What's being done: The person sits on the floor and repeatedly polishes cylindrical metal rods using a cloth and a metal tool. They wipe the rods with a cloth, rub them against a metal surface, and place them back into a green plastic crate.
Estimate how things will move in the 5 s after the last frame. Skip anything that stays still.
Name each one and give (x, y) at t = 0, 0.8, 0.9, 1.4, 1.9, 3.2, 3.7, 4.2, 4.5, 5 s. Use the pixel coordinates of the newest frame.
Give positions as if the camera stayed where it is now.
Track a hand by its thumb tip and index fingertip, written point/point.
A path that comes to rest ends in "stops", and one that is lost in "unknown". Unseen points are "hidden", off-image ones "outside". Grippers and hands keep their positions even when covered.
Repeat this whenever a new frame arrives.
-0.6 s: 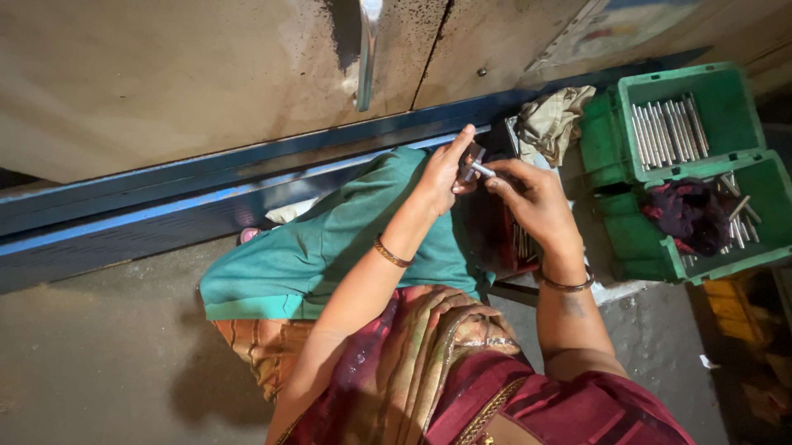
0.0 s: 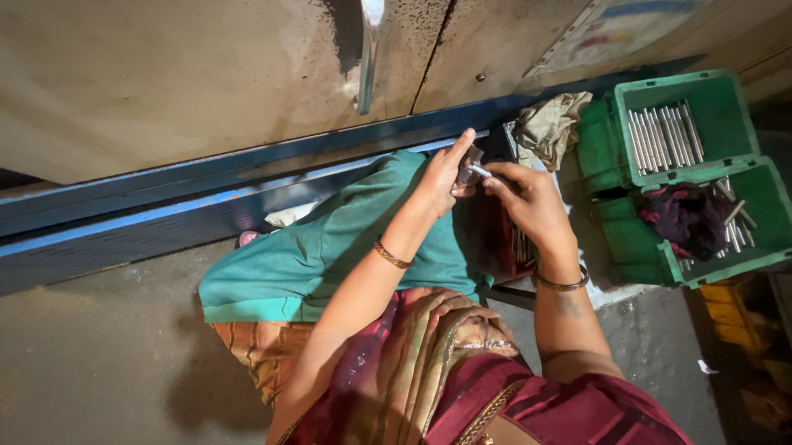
shiny cylindrical metal rod: (483, 172) (484, 171) (483, 170) (481, 174) (479, 174) (553, 217) (649, 114) hidden hidden hidden
small dark metal block tool: (469, 166) (468, 164) (467, 163) (468, 167) (464, 166) (539, 220) stops
left hand: (468, 131)/(467, 160) (467, 128)/(464, 157) (468, 128)/(464, 157) (469, 129)/(466, 158) (463, 129)/(462, 158) (508, 203)/(510, 198) (506, 205)/(511, 202) (506, 204)/(510, 204) (508, 204)/(513, 204) (511, 200)/(516, 199)
right hand: (487, 183)/(485, 169) (492, 180)/(487, 174) (491, 179)/(486, 174) (491, 180)/(484, 182) (490, 181)/(481, 186) (543, 224)/(555, 221) (633, 119)/(638, 110) (593, 142)/(595, 139) (592, 147)/(590, 141) (615, 105)/(628, 107)

